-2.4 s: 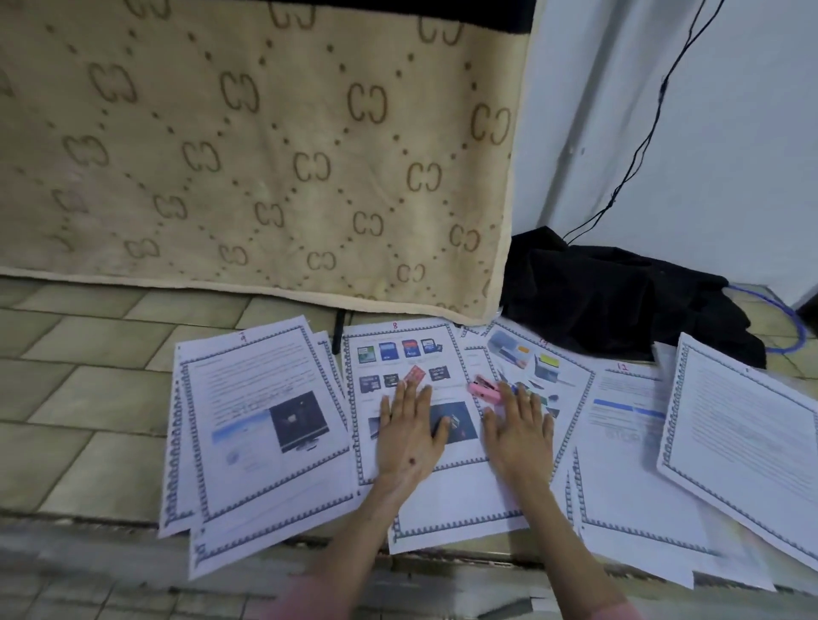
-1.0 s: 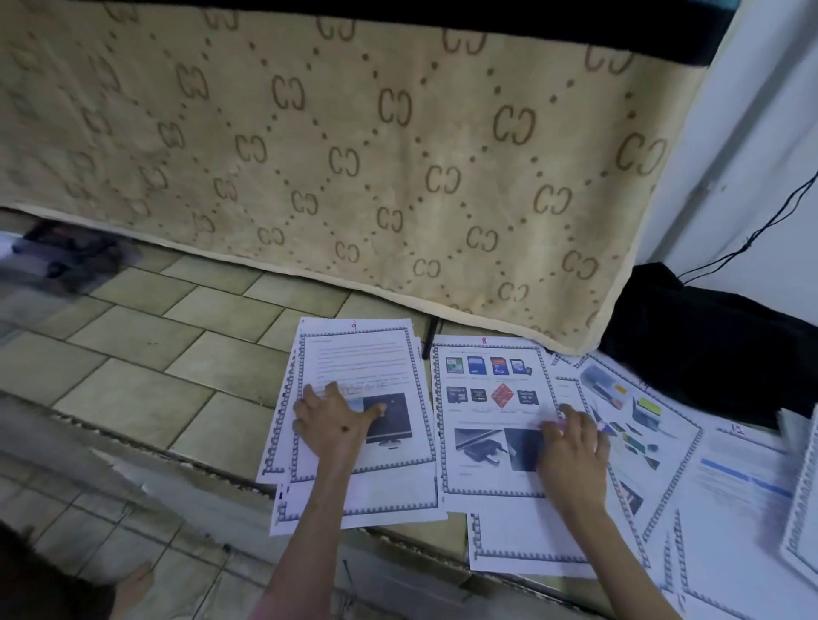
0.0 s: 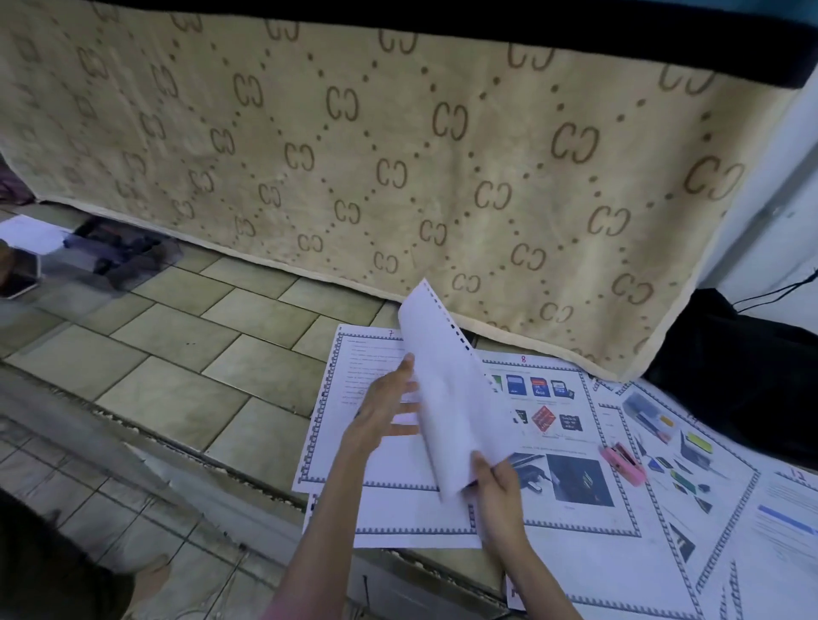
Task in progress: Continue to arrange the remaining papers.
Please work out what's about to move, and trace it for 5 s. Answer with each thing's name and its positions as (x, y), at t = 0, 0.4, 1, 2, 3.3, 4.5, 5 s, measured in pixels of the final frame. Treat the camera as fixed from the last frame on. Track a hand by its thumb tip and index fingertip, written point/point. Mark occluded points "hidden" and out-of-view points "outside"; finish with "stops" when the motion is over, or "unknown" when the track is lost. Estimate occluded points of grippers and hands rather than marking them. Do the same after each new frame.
text sheet numbered 6: (613, 569) (613, 569) (613, 569) (613, 569) (613, 569) (613, 569) (648, 523)
sheet 9 with monitor picture: (454, 390) (466, 388) (497, 375) (399, 423) stops
text sheet numbered 7: (403, 522) (381, 440) (445, 351) (409, 529) stops
sheet 8 with memory card pictures: (556, 441) (556, 441) (556, 441) (556, 441) (546, 444) (492, 410) (524, 425)
left hand: (415, 359)/(419, 376) (333, 418)/(318, 413) (473, 370)/(469, 380) (339, 335)/(330, 325) (599, 550)/(589, 483) (475, 453)/(474, 428) (521, 450)/(531, 454)
right hand: (469, 451)/(463, 459) (481, 436)/(477, 440) (463, 458)/(469, 437) (539, 425)/(531, 420) (670, 488)/(659, 477) (607, 501)/(684, 492) (666, 507)/(698, 498)

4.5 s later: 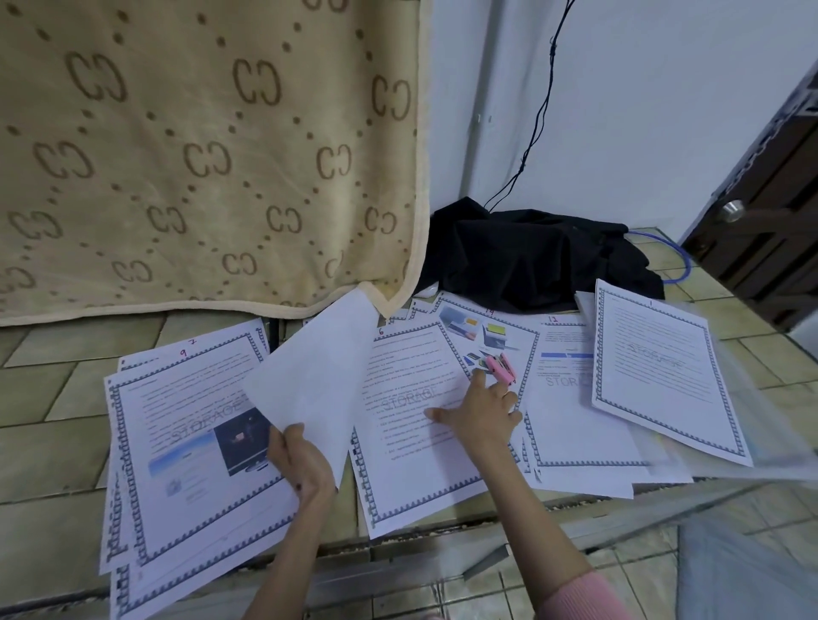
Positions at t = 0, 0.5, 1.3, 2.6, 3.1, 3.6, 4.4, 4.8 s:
text sheet numbered 6: (415, 422) (427, 418) (425, 306) (372, 402) (371, 397) (379, 404) (385, 403) (378, 403)
text sheet numbered 7: (198, 562) (198, 562) (198, 562) (198, 562) (198, 562) (191, 543) (123, 346) (205, 530)
sheet 8 with memory card pictures: (317, 377) (349, 376) (291, 390) stops
left hand: (300, 428)/(291, 405) (336, 404)/(348, 403) (432, 471)/(417, 443) (169, 437)/(116, 433) (135, 435)/(131, 428) (123, 434)/(112, 442) (102, 445)/(88, 419) (113, 427)/(105, 428)
right hand: (428, 408)/(481, 371) (469, 390)/(490, 370) (522, 256)/(519, 238) (455, 384)/(461, 382) stops

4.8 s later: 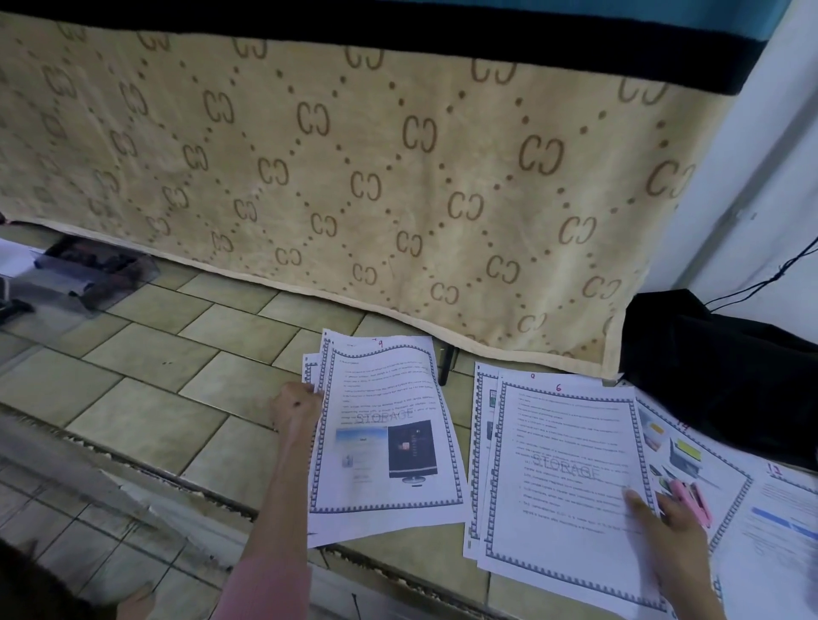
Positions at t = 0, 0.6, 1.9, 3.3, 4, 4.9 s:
text sheet numbered 6: (565, 483) (566, 485) (597, 472) (515, 448) (542, 482) (596, 357)
text sheet numbered 7: (383, 524) (313, 346) (482, 403) hidden hidden hidden
sheet 8 with memory card pictures: (484, 428) (484, 428) (484, 428) (421, 500) hidden hidden
left hand: (316, 392)/(309, 389) (262, 359)/(256, 351) (413, 358)/(413, 358) (462, 408)/(469, 393) (500, 426)/(482, 417) (525, 385)/(529, 377)
right hand: (629, 492)/(630, 492) (631, 493)/(629, 496) (646, 484)/(652, 474) (551, 462)/(565, 449) (583, 474)/(589, 462) (606, 401)/(609, 390)

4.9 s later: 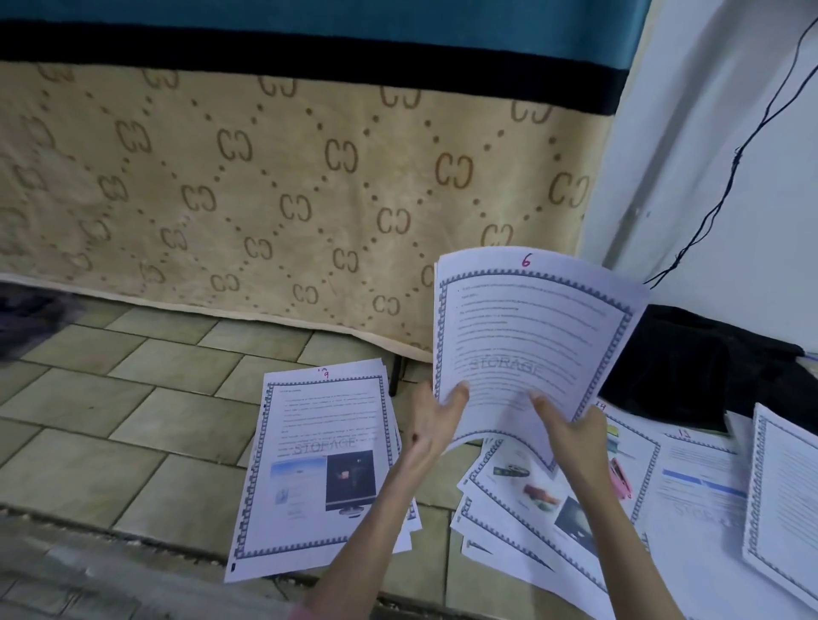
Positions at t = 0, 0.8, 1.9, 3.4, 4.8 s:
text sheet numbered 6: (521, 352) (346, 462) (342, 451) (670, 431) (619, 355)
sheet 9 with monitor picture: (317, 463) (258, 478) (255, 493) hidden hidden
sheet 14 with stationery pictures: (556, 492) (556, 492) (556, 492) (508, 457) (360, 400)
left hand: (462, 385)/(465, 377) (255, 449)/(261, 455) (267, 424)/(272, 431) (426, 421)/(412, 428) outside/(597, 615)
right hand: (534, 392)/(537, 381) (377, 455)/(381, 443) (379, 452)/(380, 446) (646, 471)/(610, 452) (643, 410)/(631, 392)

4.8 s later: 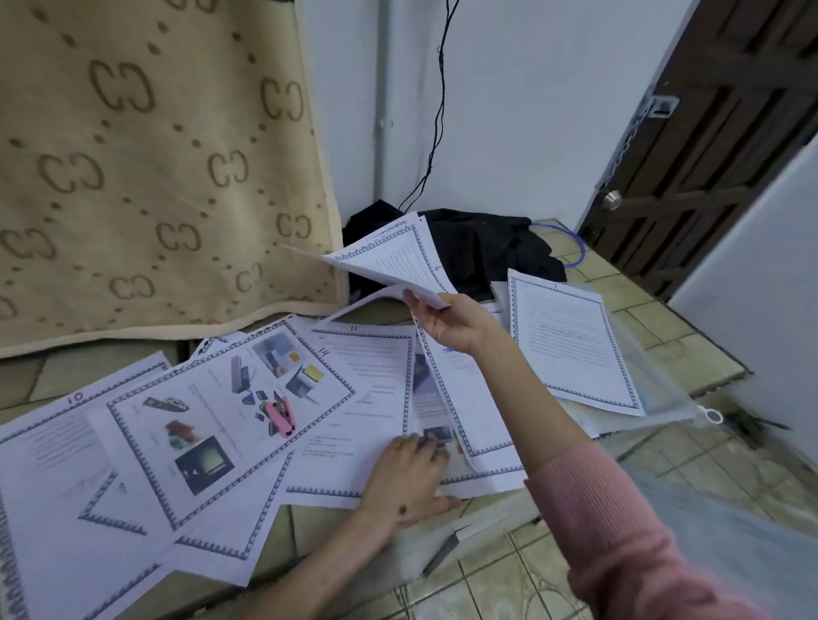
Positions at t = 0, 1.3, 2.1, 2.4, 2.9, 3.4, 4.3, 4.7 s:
text sheet numbered 6: (390, 262) (326, 381) (355, 382) (388, 344) (329, 344) (260, 416) (258, 368) (303, 240)
mostly blank sheet numbered 10: (58, 499) (16, 508) (81, 303) (203, 415) (185, 476) hidden hidden hidden
left hand: (460, 501)/(431, 480) (56, 468)/(7, 507) outside/(10, 217) (163, 373)/(173, 366) (169, 383)/(206, 394) (209, 383)/(203, 366) (192, 338)/(185, 333) (252, 237)/(241, 240)
right hand: (420, 303)/(408, 291) (350, 411)/(363, 394) (353, 393)/(363, 394) (416, 340)/(413, 323) (320, 347)/(334, 317) (302, 370)/(314, 331) (287, 329)/(297, 302) (343, 209)/(342, 212)

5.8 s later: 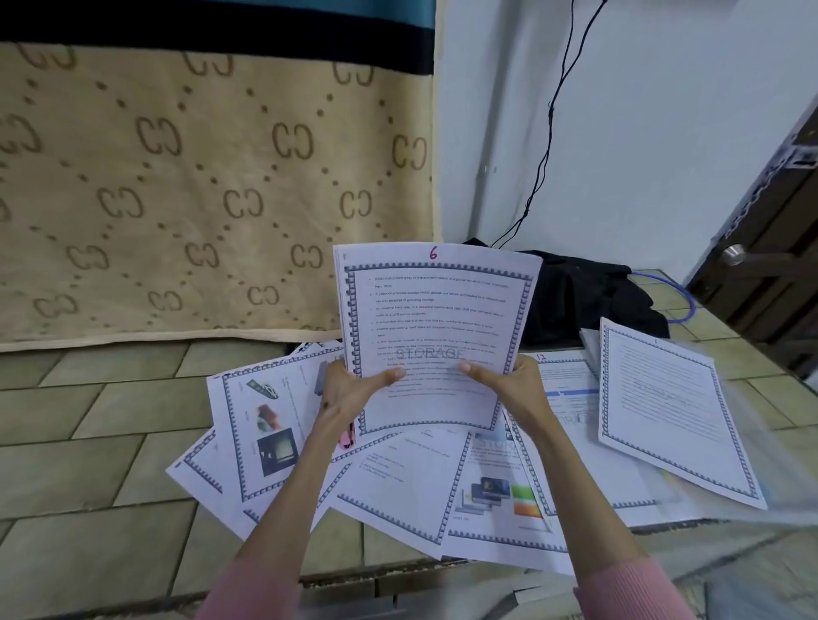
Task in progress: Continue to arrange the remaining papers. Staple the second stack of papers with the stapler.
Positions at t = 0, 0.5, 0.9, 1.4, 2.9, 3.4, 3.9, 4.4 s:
small pink stapler: (345, 437) (345, 437) hidden hidden (403, 379) (472, 248) (427, 278) (453, 256)
text sheet numbered 6: (432, 339) (435, 340) (438, 344) (439, 348) (290, 323) (397, 409) (415, 427) (413, 426)
left hand: (406, 370)/(386, 353) (403, 367)/(394, 354) (409, 375)/(386, 360) (409, 397)/(384, 389) (244, 261)/(255, 274) (383, 339)/(387, 333) (405, 352)/(410, 342) (403, 350)/(408, 337)
right hand: (460, 367)/(465, 350) (453, 375)/(464, 345) (458, 387)/(466, 366) (453, 398)/(463, 377) (403, 365)/(407, 372) (471, 237)/(464, 239) (405, 293)/(408, 270) (421, 264)/(441, 249)

